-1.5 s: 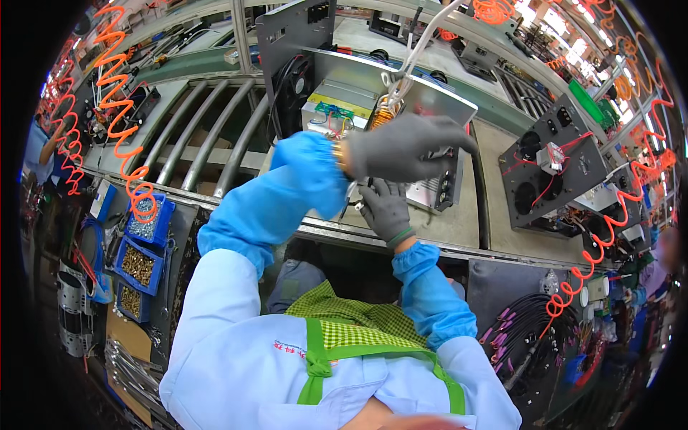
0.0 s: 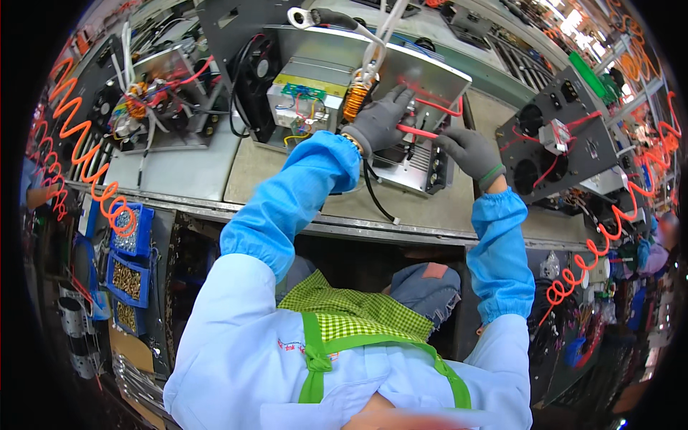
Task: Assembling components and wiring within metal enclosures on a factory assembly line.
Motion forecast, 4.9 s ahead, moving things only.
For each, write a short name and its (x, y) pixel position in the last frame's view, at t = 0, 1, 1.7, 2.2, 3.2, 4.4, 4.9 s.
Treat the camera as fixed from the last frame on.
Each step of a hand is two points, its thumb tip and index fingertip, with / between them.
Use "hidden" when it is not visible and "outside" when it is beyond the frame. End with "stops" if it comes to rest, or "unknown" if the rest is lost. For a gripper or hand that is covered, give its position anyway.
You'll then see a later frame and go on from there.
short straight red cable: hidden hidden (83, 290) (69, 287) (426, 220) (435, 211) (419, 220)
looped red cable: (417, 131) (435, 111) (418, 126) stops
left hand: (410, 122)/(409, 92) (422, 155)/(440, 118) (89, 291)/(81, 300) (76, 295)/(74, 294) (441, 199)/(434, 206) (444, 188)/(437, 191) (423, 217)/(414, 216)
right hand: (438, 141)/(441, 138) (440, 138)/(448, 119) (467, 141)/(476, 129) (468, 165)/(470, 155) (444, 168)/(447, 172) (446, 169)/(447, 171) (443, 162)/(445, 166)

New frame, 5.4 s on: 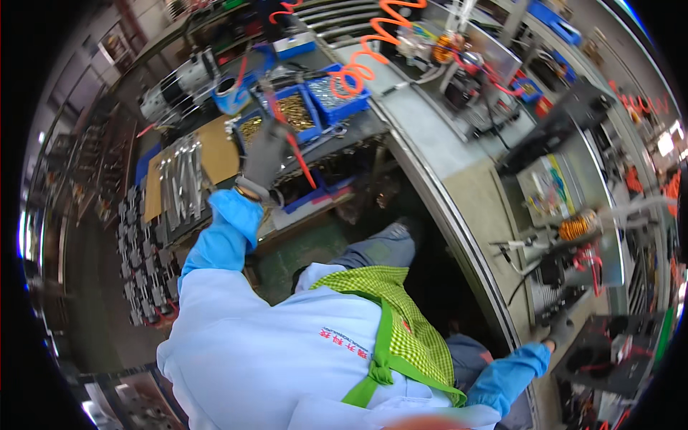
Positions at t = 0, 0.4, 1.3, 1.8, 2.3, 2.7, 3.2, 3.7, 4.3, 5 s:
short straight red cable: (290, 140) (199, 79) (207, 84) stops
thin black wire with white connector: hidden hidden hidden hidden hidden hidden hidden hidden (229, 137) (409, 126)
left hand: (286, 131)/(290, 130) (196, 73)/(196, 73) (291, 112)/(298, 110) (339, 125)/(341, 121) (330, 103)/(331, 100) (328, 89)/(329, 86) (226, 145)/(225, 139) (230, 141)/(226, 146) (228, 138)/(228, 141) (404, 116)/(411, 127)
right hand: (563, 310)/(563, 321) (589, 304)/(597, 299) (439, 202)/(438, 189) (387, 196)/(381, 192) (368, 225)/(362, 222) (385, 239)/(376, 241) (394, 243)/(386, 241) (401, 248)/(394, 245) (407, 254)/(399, 251) (418, 218)/(419, 202)

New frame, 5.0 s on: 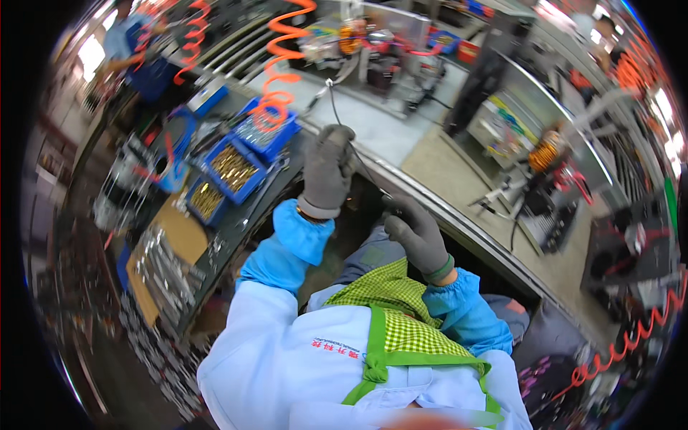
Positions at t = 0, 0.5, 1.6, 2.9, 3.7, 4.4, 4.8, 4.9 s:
thin black wire with white connector: (346, 138) (512, 194) (565, 177) (577, 170) (582, 168) (585, 172) (530, 176) (533, 178)
left hand: (338, 129)/(348, 138) (542, 232)/(540, 230) (585, 180)/(574, 193) (581, 203)/(569, 201) (574, 202)/(562, 197) (573, 206)/(562, 198) (533, 225)/(531, 225) (538, 224)/(539, 222)
right hand: (391, 222)/(386, 204) (544, 258)/(537, 245) (591, 205)/(593, 202) (575, 213)/(570, 209) (567, 209)/(554, 205) (561, 209)/(555, 204) stops

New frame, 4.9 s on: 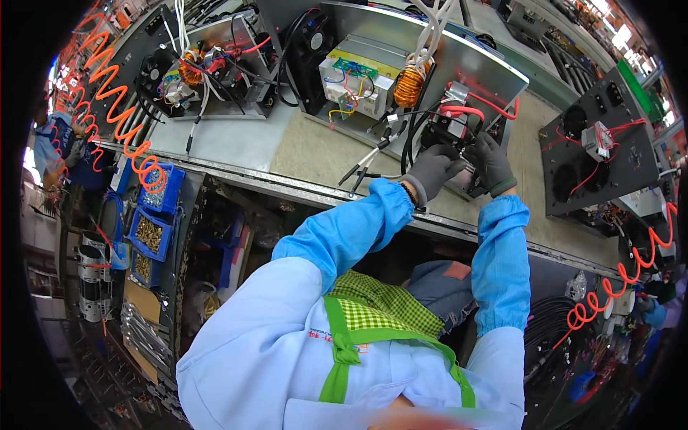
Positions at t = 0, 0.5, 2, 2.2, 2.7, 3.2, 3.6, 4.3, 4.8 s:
thin black wire with white connector: (428, 112) (431, 120) hidden (456, 79) (468, 80) (480, 82) (476, 81) (458, 80) (457, 77)
pneumatic screwdriver: (526, 381) (526, 381) (526, 381) (526, 374) (550, 348) (529, 292) (524, 292) (547, 222) (544, 206)
left hand: (452, 162)/(454, 159) (464, 137)/(465, 131) (482, 124)/(461, 122) (481, 119)/(461, 116) (487, 125)/(477, 122) (493, 128)/(479, 127) (491, 128)/(476, 129) (483, 130)/(464, 128) (481, 131)/(466, 131)
right hand: (480, 137)/(471, 133) (485, 137)/(474, 131) (541, 357)/(556, 354) (515, 373)/(532, 374) (564, 329)/(584, 323) (538, 287)/(553, 277) (538, 294)/(536, 275) (538, 250)/(552, 233) (536, 233)/(549, 219)

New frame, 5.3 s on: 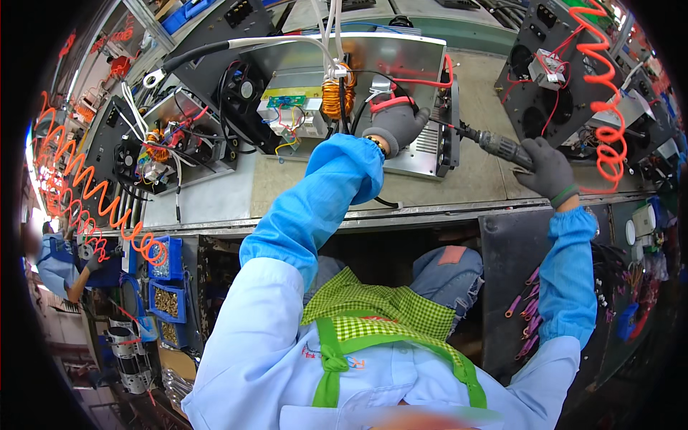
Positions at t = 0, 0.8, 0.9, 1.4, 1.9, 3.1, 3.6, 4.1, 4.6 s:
thin black wire with white connector: (387, 77) (417, 76) (418, 74) (421, 74) (411, 64) (411, 64) hidden hidden hidden
pneumatic screwdriver: (503, 148) (492, 130) (492, 131) (492, 137) (494, 147) (472, 147) stops
small black wire lead with white plug: hidden hidden hidden hidden hidden hidden (608, 306) (441, 267) (372, 197)
left hand: (426, 112)/(410, 120) (425, 114)/(417, 116) (426, 114)/(418, 117) (426, 114)/(416, 116) (411, 88)/(411, 74) (360, 146)/(331, 107) (526, 307)/(556, 269) (429, 294)/(446, 268) (358, 219)/(372, 212)
right hand: (521, 172)/(527, 151) (515, 149)/(518, 126) (513, 149)/(516, 126) (511, 155)/(518, 134) (498, 165)/(507, 155) (641, 330)/(640, 329) (645, 297)/(632, 278) (545, 258)/(557, 251) (579, 243)/(575, 237)

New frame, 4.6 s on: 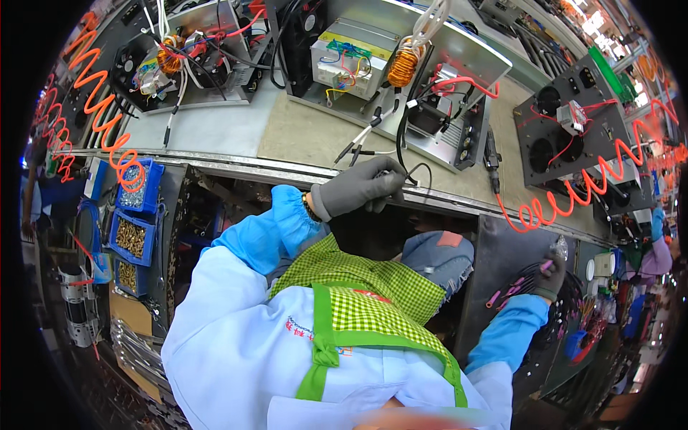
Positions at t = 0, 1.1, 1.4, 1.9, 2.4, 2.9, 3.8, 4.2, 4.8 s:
thick black cable with purple-sleeved lug: (546, 269) (486, 220) (477, 214) (469, 224) (388, 197) (550, 172) (507, 123) (513, 120) (502, 116)
small black wire lead with white plug: (424, 167) (446, 145) (439, 139) hidden hidden hidden hidden hidden hidden
left hand: (408, 181)/(413, 181) (412, 157)/(431, 165) (405, 155)/(425, 161) (403, 173)/(419, 177) (341, 190)/(359, 192) (107, 223)/(105, 223) (127, 225)/(125, 214) stops
right hand: (552, 269)/(550, 264) (476, 208)/(486, 204) (469, 204)/(477, 200) (456, 190)/(445, 185) (363, 166)/(363, 135) (563, 158)/(539, 129) (525, 110)/(506, 91) (516, 104)/(498, 87) (506, 103)/(489, 81)

